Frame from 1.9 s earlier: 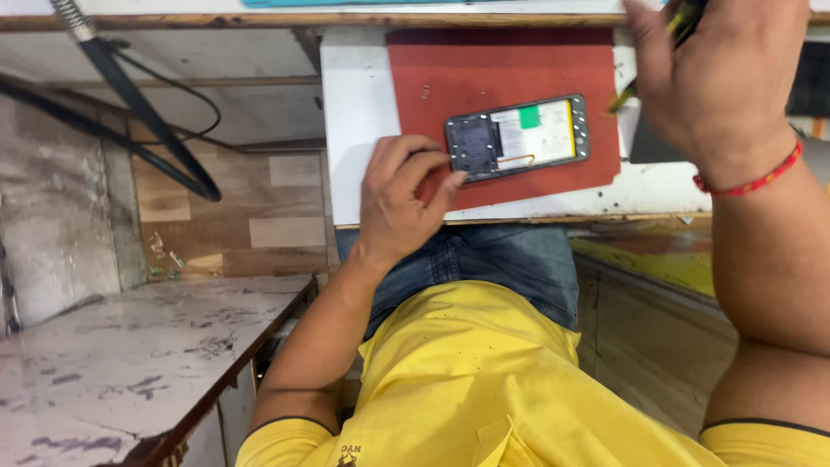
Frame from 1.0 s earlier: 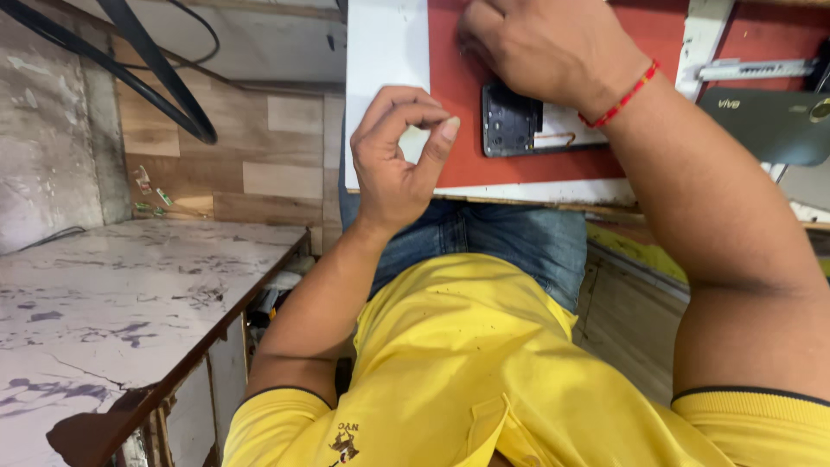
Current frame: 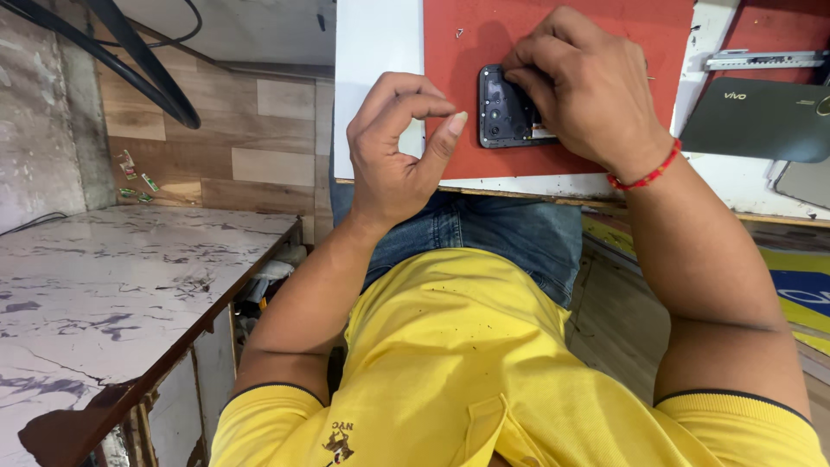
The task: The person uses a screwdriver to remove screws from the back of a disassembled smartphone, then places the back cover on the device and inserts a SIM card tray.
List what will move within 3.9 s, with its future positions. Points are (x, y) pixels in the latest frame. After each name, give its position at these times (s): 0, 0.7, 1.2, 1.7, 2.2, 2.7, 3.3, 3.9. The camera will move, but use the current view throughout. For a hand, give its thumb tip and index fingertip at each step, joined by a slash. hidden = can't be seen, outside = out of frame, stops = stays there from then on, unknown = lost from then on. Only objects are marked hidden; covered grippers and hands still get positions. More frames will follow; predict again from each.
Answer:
black and yellow screwdriver: hidden (648, 85) (667, 135) (656, 137) (651, 123) (663, 121) hidden hidden
left hand: (462, 115)/(450, 111) (463, 119)/(448, 115) (480, 109)/(470, 104) (466, 126)/(456, 117) (470, 127)/(458, 121) (477, 128)/(463, 120) (497, 150)/(486, 107) (500, 144)/(484, 102)
right hand: (518, 77)/(520, 72) (508, 110)/(506, 103) (521, 139)/(521, 105) (524, 149)/(507, 109) (514, 132)/(513, 114) (529, 115)/(548, 103) (585, 100)/(595, 95) (545, 120)/(557, 119)

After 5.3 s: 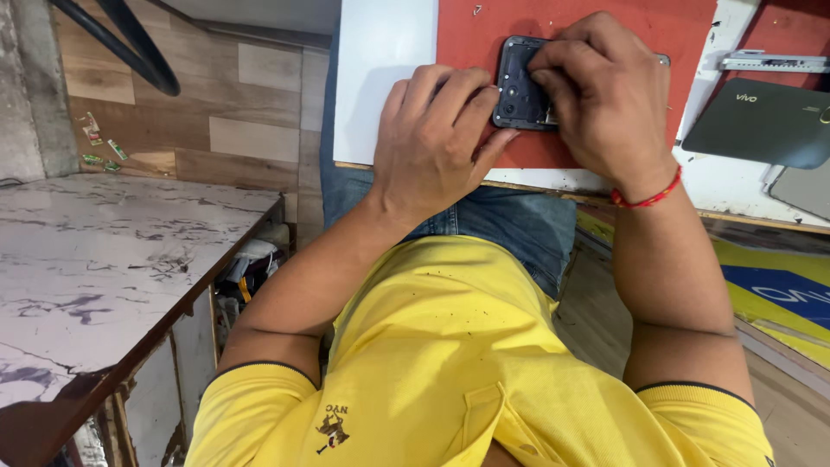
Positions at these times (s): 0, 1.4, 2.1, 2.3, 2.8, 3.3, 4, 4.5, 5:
black and yellow screwdriver: hidden hidden outside outside (615, 56) (604, 53) (583, 43) (571, 47) (565, 55)
right hand: (539, 70)/(538, 67) (541, 100)/(527, 77) outside (640, 8)/outside (584, 60)/(679, 47) (572, 61)/(663, 43) (549, 54)/(615, 14) (551, 58)/outside (565, 80)/(582, 38)

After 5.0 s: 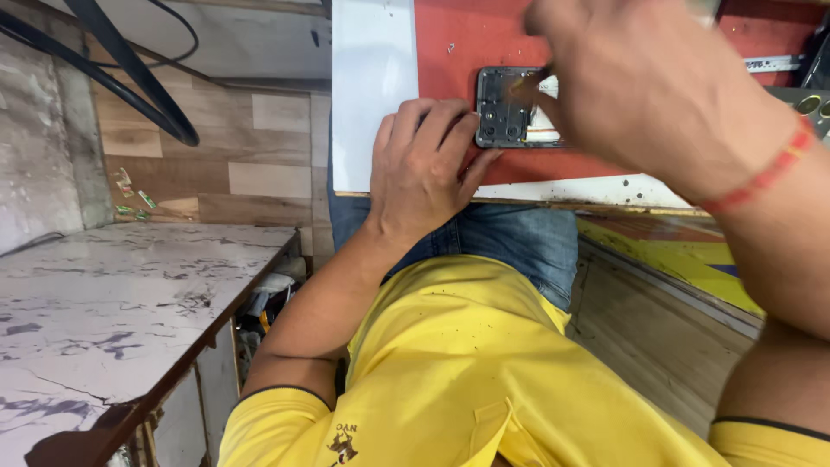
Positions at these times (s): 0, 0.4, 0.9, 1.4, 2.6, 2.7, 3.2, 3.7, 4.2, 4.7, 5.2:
black and yellow screwdriver: (534, 79) (542, 81) (522, 79) (578, 30) (701, 97) (709, 102) (719, 116) (729, 128) (730, 150) (737, 161) (732, 166)
left hand: (494, 155)/(476, 119) (497, 154)/(478, 119) (492, 153)/(475, 115) (478, 133)/(463, 104) (458, 97)/(440, 71) (461, 102)/(446, 73) (463, 100)/(447, 71) (462, 106)/(447, 75) (463, 95)/(449, 64) (470, 99)/(455, 65) (463, 98)/(444, 67)
right hand: (537, 101)/(547, 63) (521, 91)/(542, 60) (520, 96)/(539, 57) outside (639, 72)/(642, 76) (680, 94)/(686, 95) (647, 138)/(656, 142) (642, 110)/(648, 111) (635, 123)/(638, 103) (648, 126)/(648, 94) (635, 121)/(640, 94)

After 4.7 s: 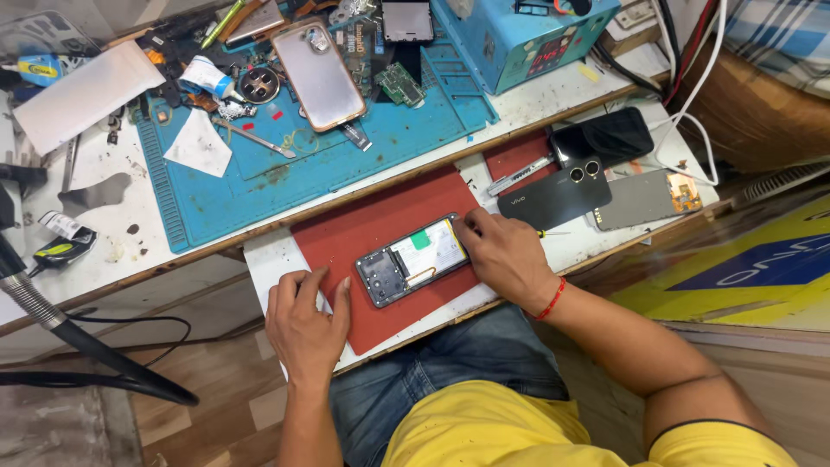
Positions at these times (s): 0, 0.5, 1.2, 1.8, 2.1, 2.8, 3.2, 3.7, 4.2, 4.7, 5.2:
black and yellow screwdriver: (537, 233) (536, 238) (532, 245) (531, 238) (529, 239) (530, 201) (511, 213) (504, 215) (499, 217) (484, 202) (475, 207)
right hand: (471, 239)/(458, 221) (461, 240)/(454, 223) (450, 242)/(449, 231) (449, 238)/(451, 228) (452, 237)/(455, 225) (515, 203)/(543, 193) (497, 213)/(539, 207) (488, 216)/(529, 208) (484, 217)/(519, 212) (470, 209)/(509, 189) (474, 214)/(479, 199)

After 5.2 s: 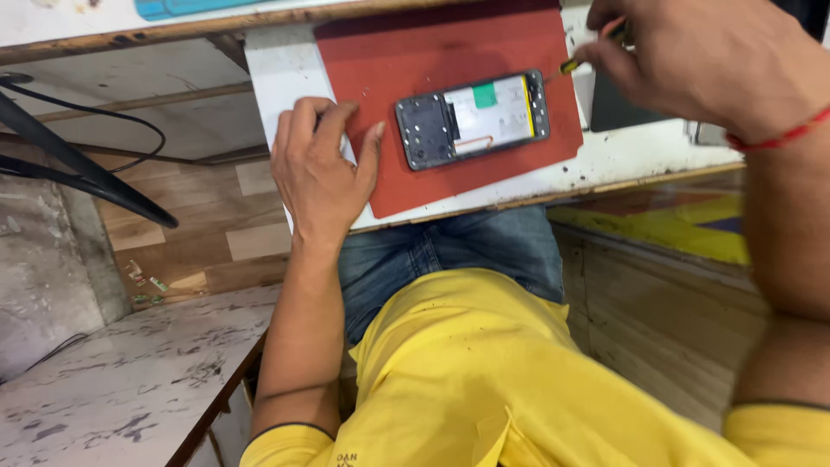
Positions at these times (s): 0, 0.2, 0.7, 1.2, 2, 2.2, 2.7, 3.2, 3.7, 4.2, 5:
black and yellow screwdriver: (594, 48) (579, 56) (599, 57) (594, 48) hidden hidden hidden hidden hidden (550, 81) (609, 40)
left hand: (381, 129)/(357, 109) (382, 130)/(357, 108) (388, 132)/(364, 111) (383, 126)/(362, 108) (555, 80)/(559, 64) (559, 78)/(562, 56) (568, 76)/(578, 45) (574, 58)/(578, 33) (565, 68)/(564, 50) (559, 74)/(590, 28) (566, 71)/(573, 49)
right hand: (588, 58)/(604, 36) (572, 71)/(581, 37) (596, 68)/(601, 31) (591, 41)/(618, 27) (571, 67)/(587, 44) (575, 61)/(576, 41) (583, 45)/(598, 53) (582, 42)/(605, 51) (583, 44)/(607, 54) (574, 70)/(579, 5) (574, 55)/(575, 16)

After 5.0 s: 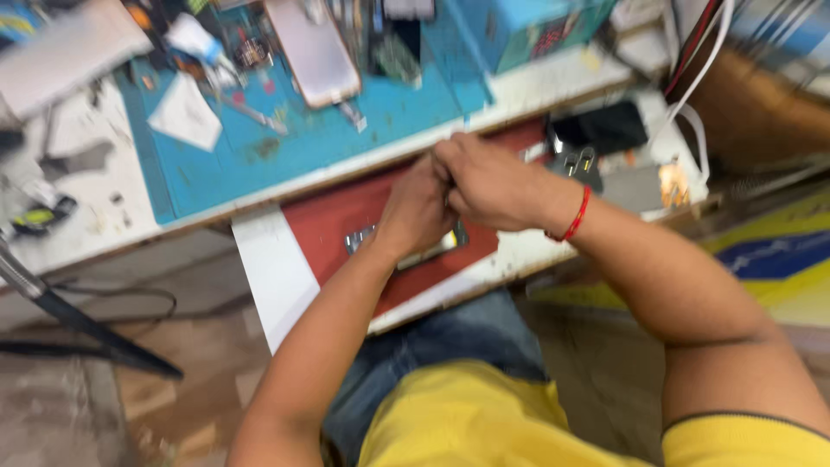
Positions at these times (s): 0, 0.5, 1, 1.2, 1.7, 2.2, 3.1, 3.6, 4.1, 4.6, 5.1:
black and yellow screwdriver: (473, 182) (491, 162) (335, 237) (330, 249) (315, 246) (446, 217) (445, 216) (413, 253) (367, 229) (374, 231) (367, 243)
left hand: (461, 200)/(461, 186) (337, 223)/(331, 211) (286, 248)/(285, 233) (289, 250)/(290, 236) (289, 254)/(288, 242) (298, 254)/(296, 245) (306, 247)/(301, 242) (305, 246)/(300, 241) (302, 248)/(299, 246) stops
right hand: (456, 193)/(449, 171) (465, 168)/(471, 142) (330, 245)/(326, 235) (335, 248)/(323, 245) (322, 257)/(324, 240) (423, 214)/(430, 210) (437, 218)/(436, 218) (412, 255)/(403, 256) (364, 238)/(356, 239) (376, 236)/(360, 240) (374, 240)/(352, 244)

